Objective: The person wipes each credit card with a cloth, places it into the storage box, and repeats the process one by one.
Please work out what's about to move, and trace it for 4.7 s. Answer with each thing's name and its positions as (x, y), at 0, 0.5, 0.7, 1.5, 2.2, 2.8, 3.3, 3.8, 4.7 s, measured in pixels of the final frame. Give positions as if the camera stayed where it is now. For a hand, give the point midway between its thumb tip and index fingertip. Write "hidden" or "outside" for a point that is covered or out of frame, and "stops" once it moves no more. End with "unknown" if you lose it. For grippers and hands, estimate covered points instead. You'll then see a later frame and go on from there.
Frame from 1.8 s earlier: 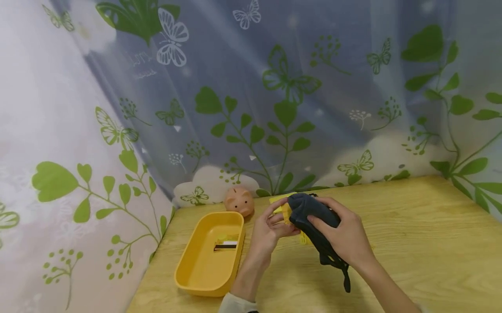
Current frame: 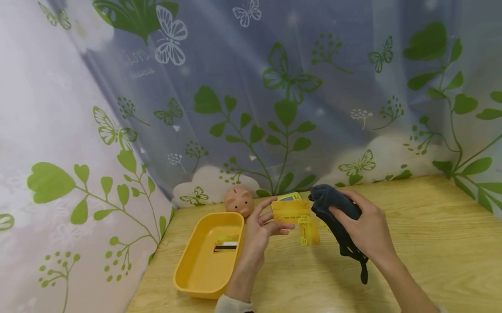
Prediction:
dark blue cloth: (336, 213) (334, 213) (334, 213) (334, 213) (334, 212) (311, 228) (310, 229) (320, 221) (341, 209)
left hand: (277, 208) (281, 211) (281, 209) (280, 209) (284, 207) (291, 211) (292, 211) (292, 210) (287, 210)
right hand: (327, 197) (326, 198) (326, 197) (326, 197) (326, 197) (303, 211) (301, 213) (311, 207) (331, 194)

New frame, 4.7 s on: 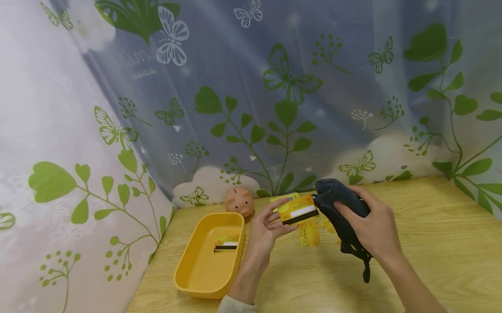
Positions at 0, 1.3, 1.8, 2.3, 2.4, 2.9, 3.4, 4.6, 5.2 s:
dark blue cloth: (341, 209) (323, 218) (340, 211) (312, 226) (307, 230) (312, 227) (331, 216) (365, 210) (385, 208)
yellow credit card: (298, 210) (291, 211) (298, 211) (284, 215) (283, 214) (282, 213) (292, 210) (246, 213) (218, 224)
left hand: (288, 210) (292, 210) (288, 211) (288, 210) (288, 210) (287, 209) (287, 211) (235, 211) (211, 222)
right hand: (332, 194) (315, 204) (332, 195) (305, 211) (300, 215) (304, 211) (322, 200) (354, 194) (375, 193)

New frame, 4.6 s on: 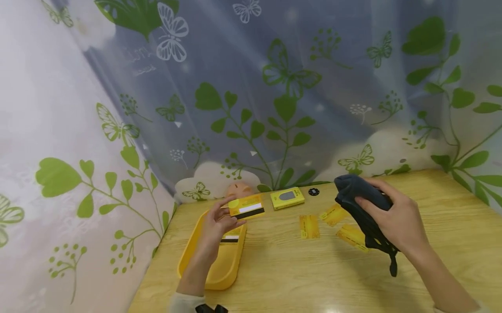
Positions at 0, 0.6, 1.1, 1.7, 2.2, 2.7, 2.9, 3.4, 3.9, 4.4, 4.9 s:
dark blue cloth: (363, 203) (383, 201) (385, 202) (382, 202) (383, 203) (381, 203) (381, 203) (370, 200) stops
yellow credit card: (246, 207) (220, 218) (222, 230) (226, 231) (227, 234) stops
left hand: (236, 205) (212, 216) (215, 226) (218, 226) (215, 225) (219, 220) (224, 215) (253, 203) (288, 212) (308, 216) (308, 222)
right hand: (352, 188) (373, 187) stops

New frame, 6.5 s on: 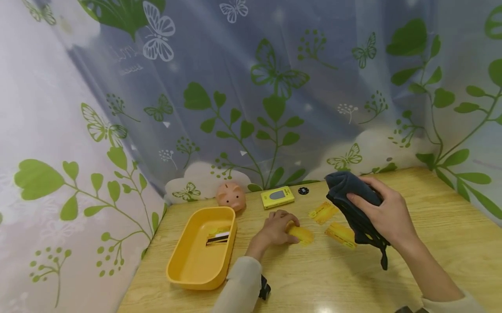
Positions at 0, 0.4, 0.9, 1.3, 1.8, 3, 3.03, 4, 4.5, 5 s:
dark blue cloth: (354, 200) (354, 200) (353, 201) (352, 201) (348, 201) (303, 209) (303, 209) (310, 206) (326, 197) (320, 198)
yellow credit card: (301, 234) (298, 235) (298, 234) (297, 229) (299, 215) hidden hidden (282, 198) (290, 194) (286, 196)
left hand: (296, 229) (290, 233) (290, 232) (293, 221) (289, 207) (288, 199) (288, 200) (285, 196) (280, 195) (279, 196)
right hand: (345, 186) (345, 185) (345, 186) (343, 187) (339, 186) (294, 194) (294, 194) (303, 192) (320, 184) (312, 185)

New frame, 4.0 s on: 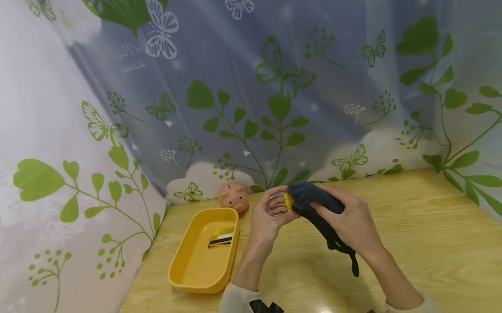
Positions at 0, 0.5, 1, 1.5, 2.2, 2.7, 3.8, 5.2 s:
dark blue cloth: (317, 209) (334, 199) (327, 201) (304, 215) (306, 215) (320, 207) (305, 216) (326, 204)
right hand: (309, 194) (327, 186) (319, 187) (297, 200) (298, 201) (312, 193) (298, 200) (319, 190)

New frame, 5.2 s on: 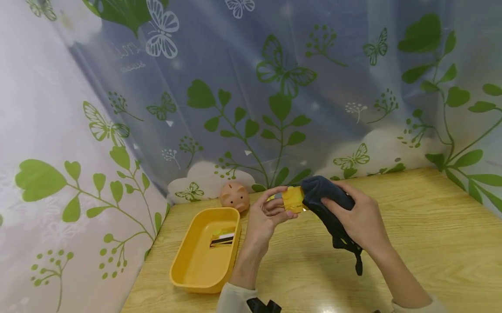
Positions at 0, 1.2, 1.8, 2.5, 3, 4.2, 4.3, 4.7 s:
dark blue cloth: (328, 203) (343, 194) (343, 195) (337, 197) (314, 210) (316, 209) (319, 207) (339, 197)
right hand: (321, 189) (335, 181) (335, 181) (329, 183) (307, 195) (309, 195) (312, 193) (332, 184)

